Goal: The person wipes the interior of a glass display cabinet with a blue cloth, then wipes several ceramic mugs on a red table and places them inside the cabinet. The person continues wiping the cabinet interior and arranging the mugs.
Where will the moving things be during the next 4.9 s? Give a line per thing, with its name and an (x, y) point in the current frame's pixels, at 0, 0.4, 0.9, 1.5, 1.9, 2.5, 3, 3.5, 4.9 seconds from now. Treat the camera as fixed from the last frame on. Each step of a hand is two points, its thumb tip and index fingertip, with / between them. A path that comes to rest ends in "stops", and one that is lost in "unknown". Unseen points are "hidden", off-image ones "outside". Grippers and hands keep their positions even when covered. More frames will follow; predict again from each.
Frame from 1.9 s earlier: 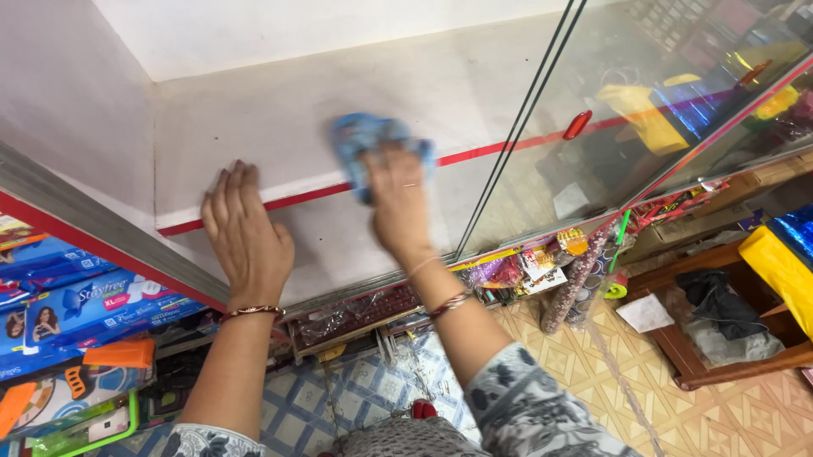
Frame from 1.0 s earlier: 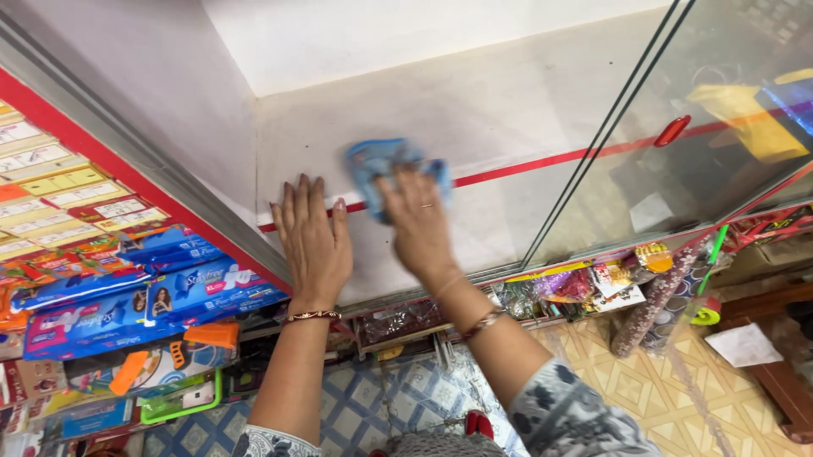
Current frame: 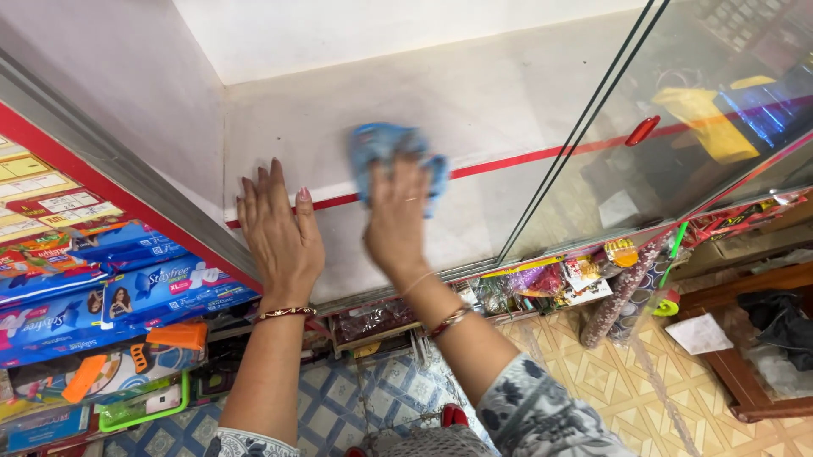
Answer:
blue cleaning cloth: (396, 157) (339, 172) (311, 167) (197, 55) outside outside outside (192, 43) outside
left hand: (302, 189)/(275, 162) (306, 192)/(285, 163) (281, 161)/(246, 117) (220, 99)/(157, 30) (193, 77)/outside (186, 76)/(99, 23) (158, 71)/(100, 27) (167, 72)/(101, 27) (205, 110)/(112, 31)
right hand: (378, 207)/(381, 160) (342, 216)/(326, 172) (304, 189)/(292, 159) (185, 134)/(169, 109) (121, 34)/outside outside outside (182, 54)/(175, 28) (105, 75)/(104, 11)

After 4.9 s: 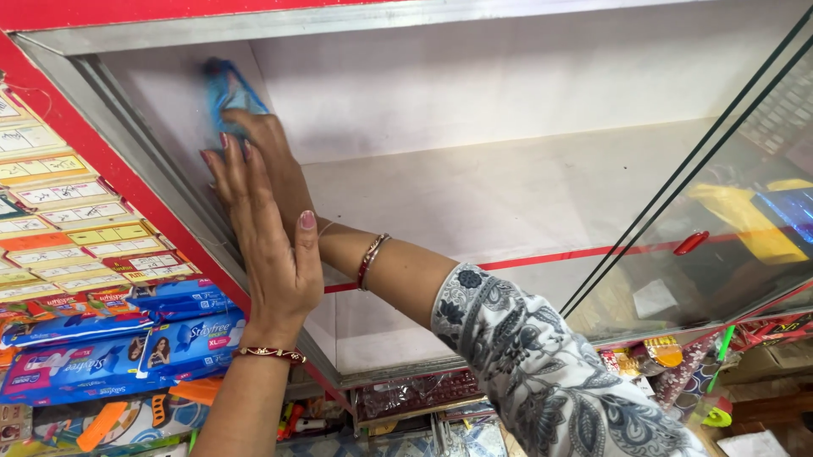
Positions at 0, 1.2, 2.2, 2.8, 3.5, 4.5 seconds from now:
blue cleaning cloth: (234, 99) (278, 120) (221, 67) (235, 71) (264, 123) (240, 122)
right hand: (223, 169)/(234, 121) (261, 144)/(270, 120) (237, 68)/(231, 34) (243, 86)/(240, 43) (237, 176)/(245, 137) (242, 189)/(236, 154)

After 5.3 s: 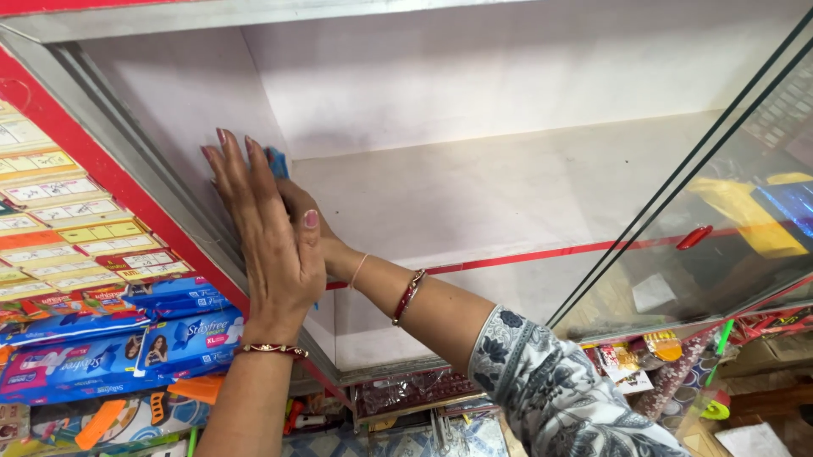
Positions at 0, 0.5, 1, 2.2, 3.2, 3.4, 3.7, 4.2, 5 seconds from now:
blue cleaning cloth: (276, 163) (261, 113) (236, 69) (242, 69) (389, 39) (390, 48) (375, 69) (423, 52) (405, 58)
left hand: (307, 205)/(247, 143) (310, 201)/(246, 141) (314, 201)/(250, 141) (306, 194)/(242, 138) (364, 172)/(312, 127) (365, 167)/(314, 114) (364, 168)/(329, 110) (363, 168)/(338, 108) (361, 164)/(329, 109)
right hand: (237, 181)/(222, 143) (241, 149)/(249, 112) (228, 99)/(228, 68) (238, 110)/(227, 64) (357, 73)/(335, 38) (352, 81)/(326, 47) (376, 107)/(362, 93) (419, 74)/(405, 43) (387, 63)/(367, 19)

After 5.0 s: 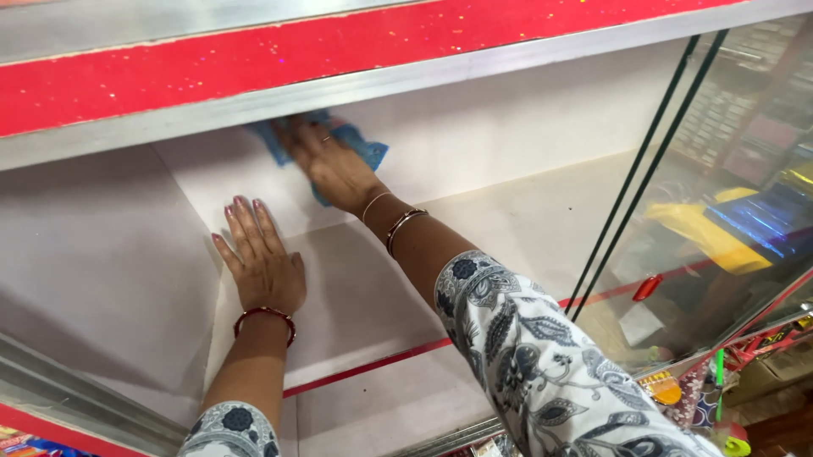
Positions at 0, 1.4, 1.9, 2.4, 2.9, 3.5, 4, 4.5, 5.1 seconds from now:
blue cleaning cloth: (328, 145) (288, 140) (271, 169) (293, 173) (343, 128) (369, 122) (380, 178) (388, 112) (397, 106)
left hand: (298, 253)/(254, 204) (297, 252)/(241, 207) (295, 254)/(243, 209) (294, 257)/(246, 209) (296, 255)/(251, 206) (292, 248)/(283, 192) (346, 234)/(299, 189) (350, 231)/(303, 192) (355, 233)/(343, 182)
right hand: (310, 152)/(282, 115) (245, 142)/(233, 125) (287, 191)/(253, 180) (303, 194)/(266, 178) (311, 122)/(293, 104) (336, 114)/(325, 102) (366, 202)/(344, 194) (362, 112)/(354, 91) (360, 95)/(360, 88)

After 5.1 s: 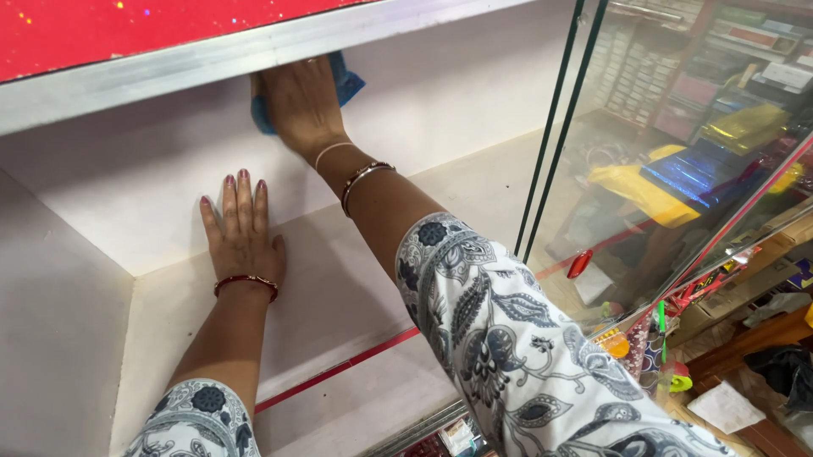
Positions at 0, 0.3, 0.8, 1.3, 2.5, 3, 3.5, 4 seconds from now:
blue cleaning cloth: (310, 91) (360, 124) (302, 100) (393, 125) (373, 83) (414, 94) (421, 145) (374, 86)
right hand: (264, 83)/(264, 74) (339, 139)/(379, 101) (257, 96)/(246, 63) (373, 109)/(427, 97) (342, 52)/(357, 12) (379, 91)/(428, 61) (395, 131)/(444, 130) (340, 72)/(369, 24)

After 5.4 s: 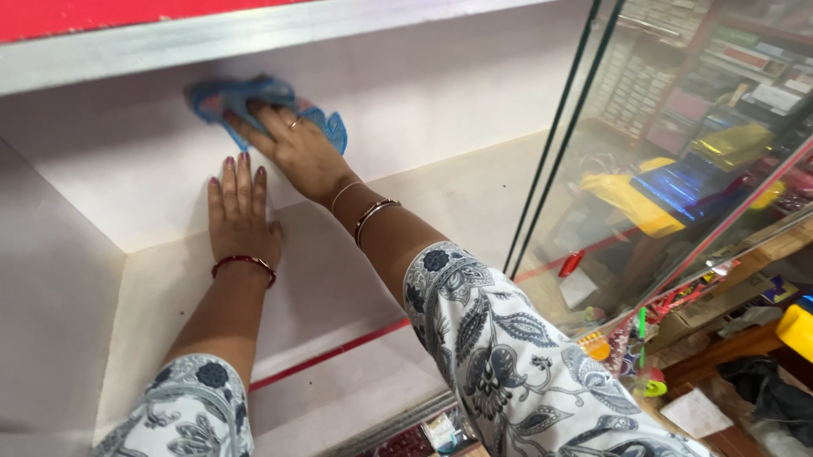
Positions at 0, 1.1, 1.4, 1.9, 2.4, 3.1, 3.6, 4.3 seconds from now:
blue cleaning cloth: (264, 112) (313, 212) (252, 226) (176, 273) (157, 307) (147, 345) (150, 378) outside
left hand: (279, 220)/(260, 167) (260, 274)/(201, 265) (256, 298)/(194, 286) (229, 309)/(149, 304) (240, 347)/(157, 329) (244, 411)/(151, 377) outside/(156, 409) outside
right hand: (271, 143)/(229, 111) (285, 239)/(298, 198) (242, 262)/(234, 231) (178, 328)/(161, 296) (168, 361)/(144, 324) (163, 398)/(134, 368) (167, 427)/(159, 386) outside/(298, 443)

